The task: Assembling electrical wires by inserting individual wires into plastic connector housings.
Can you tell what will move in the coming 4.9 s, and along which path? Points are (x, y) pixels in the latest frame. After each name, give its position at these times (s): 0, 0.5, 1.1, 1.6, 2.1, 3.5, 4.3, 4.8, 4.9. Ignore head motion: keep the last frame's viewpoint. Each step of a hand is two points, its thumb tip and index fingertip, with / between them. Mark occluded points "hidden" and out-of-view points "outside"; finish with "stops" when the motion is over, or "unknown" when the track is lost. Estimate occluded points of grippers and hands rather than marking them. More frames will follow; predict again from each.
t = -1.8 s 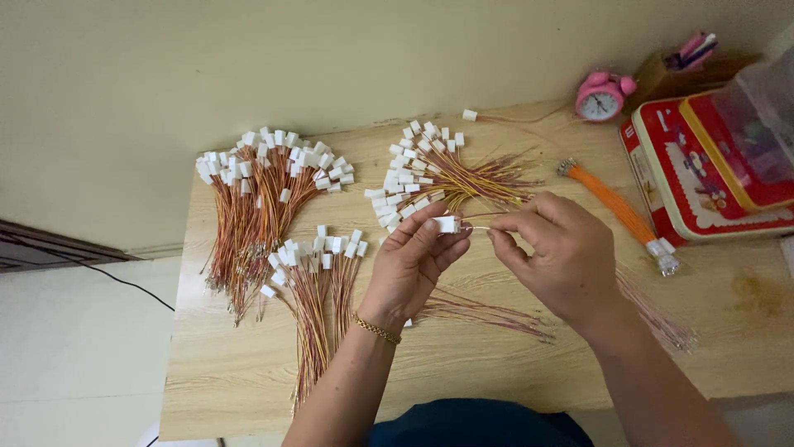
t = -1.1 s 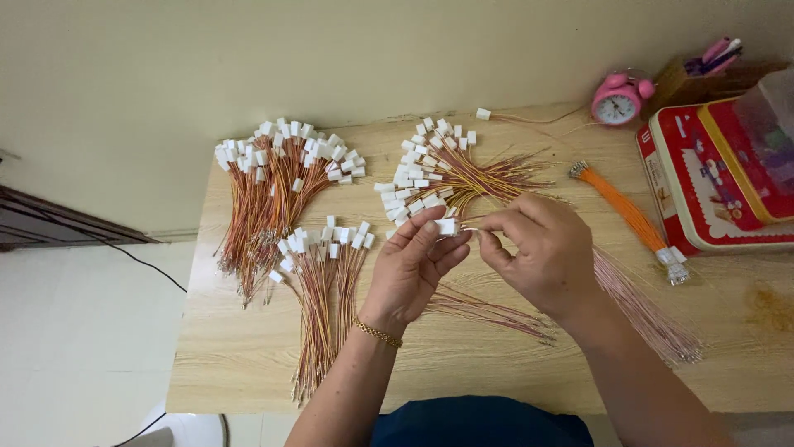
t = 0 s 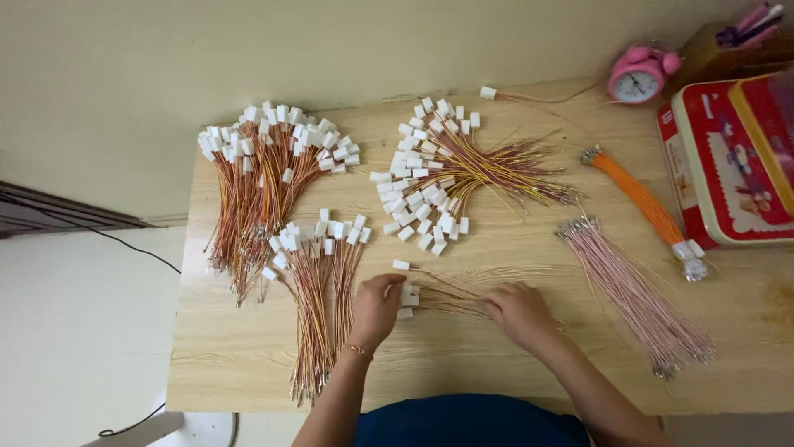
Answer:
white connector with wires: hidden hidden (416, 136) (429, 126) (387, 150) (430, 213) (441, 216) stops
single pink wire: hidden hidden hidden hidden (572, 203) (471, 214) (466, 219) (463, 222) (467, 226)
left hand: (400, 285)/(405, 279) (403, 151)/(408, 141) (414, 141)/(410, 136) (430, 136)/(426, 124) (375, 152)/(383, 135) (414, 220)/(421, 194) (429, 221)/(434, 197) stops
right hand: (489, 304)/(484, 300) (583, 237)/(587, 236) (602, 221)/(607, 216) (588, 206)/(594, 205) (586, 199)/(587, 204) (483, 214)/(485, 217) (475, 219)/(476, 224) (466, 223)/(469, 228) (469, 225)/(474, 234)

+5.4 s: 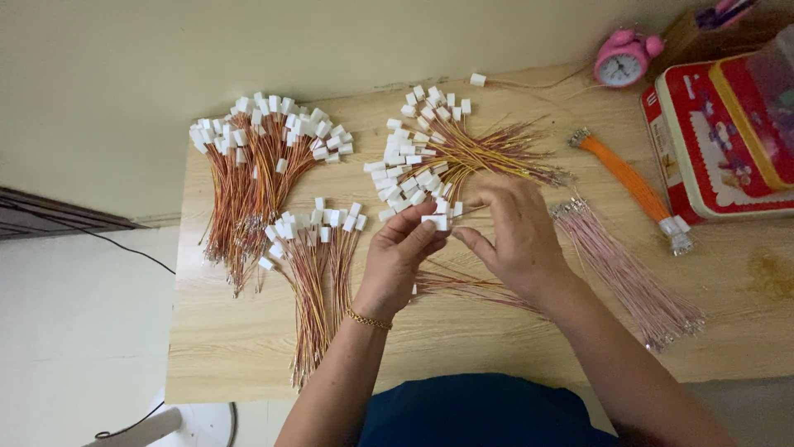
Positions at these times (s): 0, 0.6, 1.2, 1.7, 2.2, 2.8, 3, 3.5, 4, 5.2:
white connector with wires: (435, 222) (403, 279) hidden hidden hidden hidden hidden hidden hidden hidden
white connector with wires: hidden hidden hidden (403, 123) (405, 130) (420, 140) (427, 181) (429, 201) (436, 205) (426, 236)
single pink wire: (462, 223) (472, 283) hidden hidden hidden hidden hidden hidden hidden hidden
single pink wire: hidden hidden hidden hidden (633, 175) (514, 154) (470, 182) (466, 209) (477, 211) (471, 242)
left hand: (431, 226)/(432, 207) (400, 254)/(399, 244) (393, 134)/(396, 126) (392, 124)/(394, 119) (393, 133)/(402, 124) (409, 142)/(417, 126) (414, 182)/(410, 156) (409, 202)/(413, 179) (419, 209)/(428, 188) (417, 234)/(424, 221)
right hand: (456, 226)/(471, 202) (501, 273)/(499, 269) (616, 231)/(619, 228) (608, 205)/(613, 203) (635, 178)/(640, 178) (523, 164)/(526, 151) (480, 186)/(478, 179) (480, 210)/(484, 208) (492, 208)/(494, 212) (484, 246)/(484, 233)

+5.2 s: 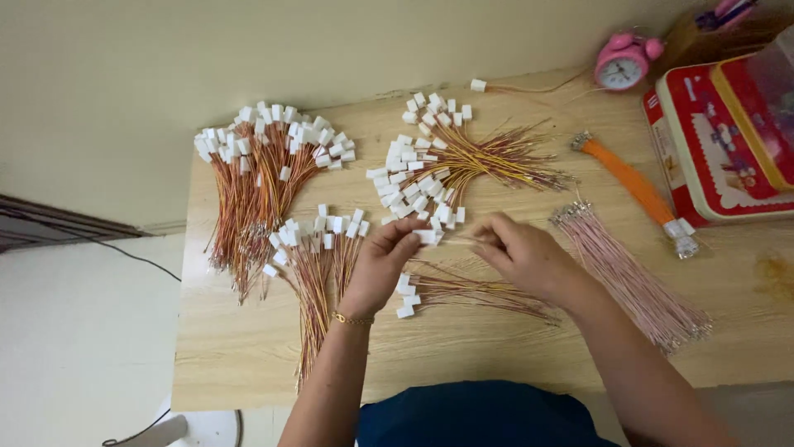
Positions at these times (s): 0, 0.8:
white connector with wires: (424, 237) (399, 271)
left hand: (415, 236)/(422, 223) (388, 151)/(397, 140)
right hand: (482, 248)/(482, 235) (572, 233)/(570, 226)

